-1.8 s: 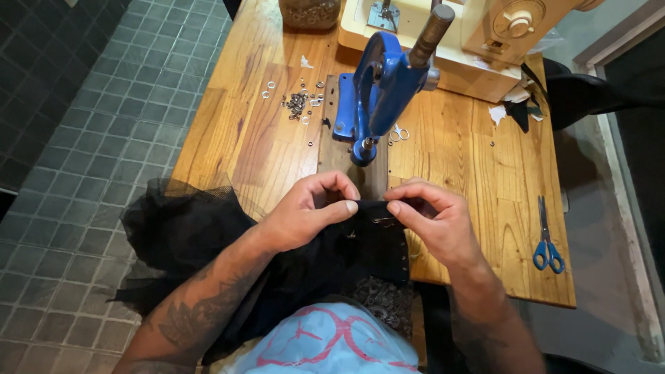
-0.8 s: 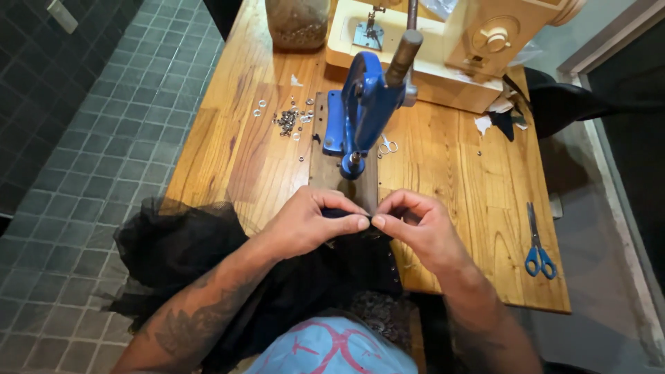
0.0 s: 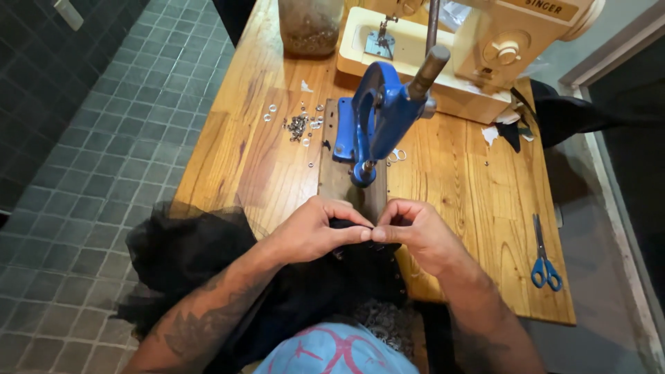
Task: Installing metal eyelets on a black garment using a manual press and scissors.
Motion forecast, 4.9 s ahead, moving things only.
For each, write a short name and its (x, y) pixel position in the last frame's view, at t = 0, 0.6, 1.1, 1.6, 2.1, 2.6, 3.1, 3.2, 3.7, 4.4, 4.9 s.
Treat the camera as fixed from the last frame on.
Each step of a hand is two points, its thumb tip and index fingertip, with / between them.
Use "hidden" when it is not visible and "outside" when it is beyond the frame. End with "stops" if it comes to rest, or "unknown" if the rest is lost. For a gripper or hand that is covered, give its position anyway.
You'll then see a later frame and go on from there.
black garment with tulle: (296, 286) (294, 280) (294, 284) (294, 279) (298, 281) (299, 280) (288, 292) (290, 287) (316, 268) (308, 279) (313, 277)
left hand: (371, 236)/(374, 229) (364, 220)/(364, 215) (370, 230)/(369, 221) (363, 222)/(363, 214) (367, 227)/(367, 219) (360, 224)/(360, 220) (289, 134)/(287, 130) (280, 122)/(281, 115) (285, 126)/(287, 121) (368, 158)/(373, 152) (372, 160)/(376, 153)
right hand: (371, 234)/(379, 226) (369, 237)/(376, 223) (361, 227)/(367, 218) (368, 220)/(371, 216) (366, 231)/(371, 225) (368, 230)/(372, 217) (359, 232)/(366, 221) stops

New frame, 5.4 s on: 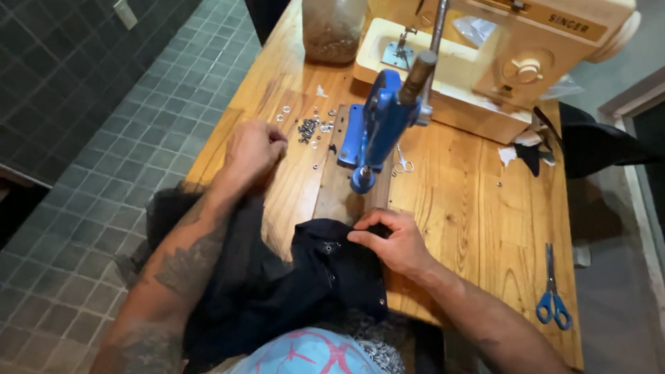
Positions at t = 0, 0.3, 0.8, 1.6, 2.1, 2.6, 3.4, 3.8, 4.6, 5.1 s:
black garment with tulle: (286, 286) (287, 285) (294, 279) (303, 283) (305, 274) (311, 266) (308, 268) (305, 271) (300, 275) (300, 275)
small silver scissors: (402, 162) (402, 162) (402, 162) (402, 162) (402, 162) (402, 162) (402, 162) (402, 162) (394, 185) (398, 262)
left hand: (282, 144)/(284, 141) (285, 150)/(287, 144) (335, 216)/(337, 197) (362, 220)/(362, 221) (367, 217)/(364, 213) (360, 173)/(358, 173) (359, 179)/(353, 182) (360, 176)/(355, 176) (357, 175)/(349, 179) (355, 172)/(343, 177)
right hand: (350, 236)/(357, 227) (349, 238)/(356, 229) (352, 239)/(358, 230) (367, 230)/(374, 222) (370, 211)/(380, 211) (372, 172)/(377, 172) (374, 180)/(377, 184) (376, 188)/(382, 192) (387, 201)/(395, 204) (395, 289)/(396, 281)

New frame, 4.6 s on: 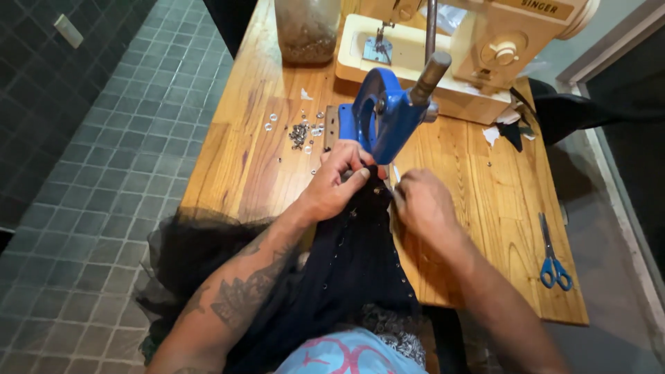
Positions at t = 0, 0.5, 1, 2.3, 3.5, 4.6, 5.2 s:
small silver scissors: (396, 177) (415, 251) (413, 288) (404, 187) (394, 174) (383, 192) (389, 190)
right hand: (391, 194)/(399, 195) (417, 277)/(416, 270) (421, 325)/(416, 303) (417, 193)/(402, 184) (401, 172)/(389, 169) (384, 206)/(381, 187) (386, 204)/(387, 177)

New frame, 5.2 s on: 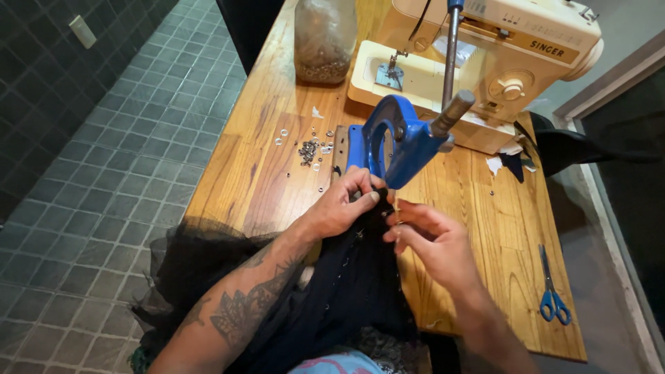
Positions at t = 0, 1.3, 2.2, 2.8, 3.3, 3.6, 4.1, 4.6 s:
black garment with tulle: (332, 291) (337, 290) (341, 287) (340, 284) (344, 287) (346, 287) stops
small silver scissors: (398, 215) hidden hidden hidden hidden hidden hidden (435, 233)
left hand: (376, 196)/(367, 199) (380, 198)/(367, 202) (377, 196)/(366, 200) (383, 182)/(375, 188) (378, 207)/(364, 215) (392, 205)/(374, 216) (390, 197)/(385, 181) (388, 197)/(387, 188)
right hand: (395, 230)/(397, 203) (392, 197)/(392, 191) (385, 190)/(392, 189) (376, 186)/(382, 183) (376, 194)/(387, 196) (378, 195)/(391, 198) (386, 193)/(387, 184) (383, 197)/(386, 187)

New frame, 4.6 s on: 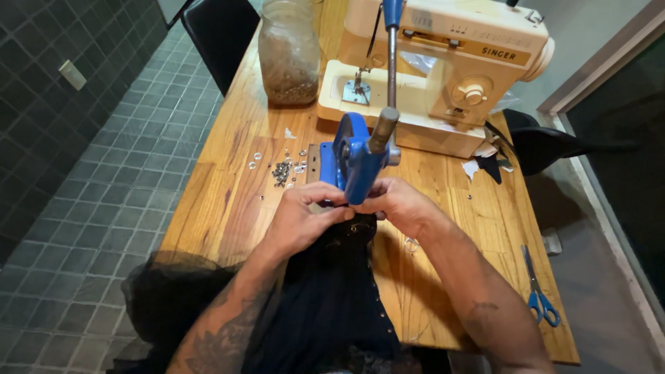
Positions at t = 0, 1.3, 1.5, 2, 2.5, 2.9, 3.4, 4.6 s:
black garment with tulle: (317, 301) (304, 319) (302, 319) (304, 321) (307, 323) (311, 329) (320, 304) (319, 299)
press lever with blue handle: (393, 60) (421, 82) (428, 87) (431, 99) (467, 181) (484, 229) (484, 230) (475, 311)
left hand: (352, 212)/(350, 203) (351, 215)/(347, 214) (351, 216)/(346, 215) (351, 219)/(349, 210) (348, 219)/(348, 209) (356, 229)/(349, 209) (356, 228)/(344, 217) (356, 226)/(349, 215)

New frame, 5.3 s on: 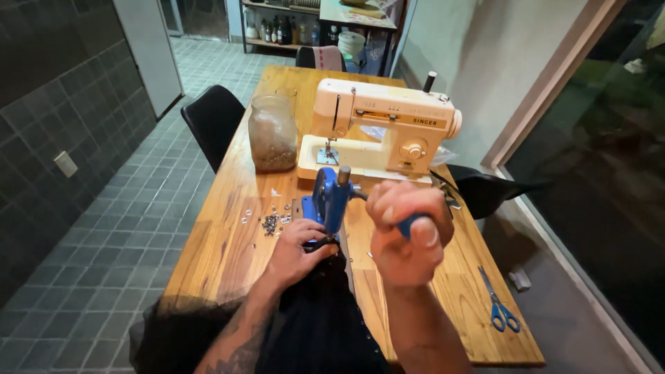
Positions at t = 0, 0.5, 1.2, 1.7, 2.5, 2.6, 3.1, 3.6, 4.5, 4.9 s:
black garment with tulle: (306, 322) (299, 324) (304, 310) (313, 312) (314, 320) (313, 319) (299, 328) (315, 338) (273, 353) (273, 345)
press lever with blue handle: (384, 210) (355, 112) (347, 124) stops
left hand: (337, 246)/(327, 242) (336, 246)/(326, 242) (330, 237)/(326, 234) (323, 236)/(318, 238) (333, 253)/(327, 253) (333, 256)/(328, 258) (306, 288)/(299, 282) (346, 295)/(340, 294) (267, 234)/(268, 229) (265, 230)/(267, 228)
right hand: (427, 217)/(391, 215) (356, 136)/(358, 107) (350, 194)/(345, 180) (321, 237)/(329, 232) (339, 258)/(338, 255) (339, 260)/(338, 259) (349, 268)/(349, 267) (402, 250)/(400, 246) (312, 312)/(315, 311) (309, 315)/(311, 311)

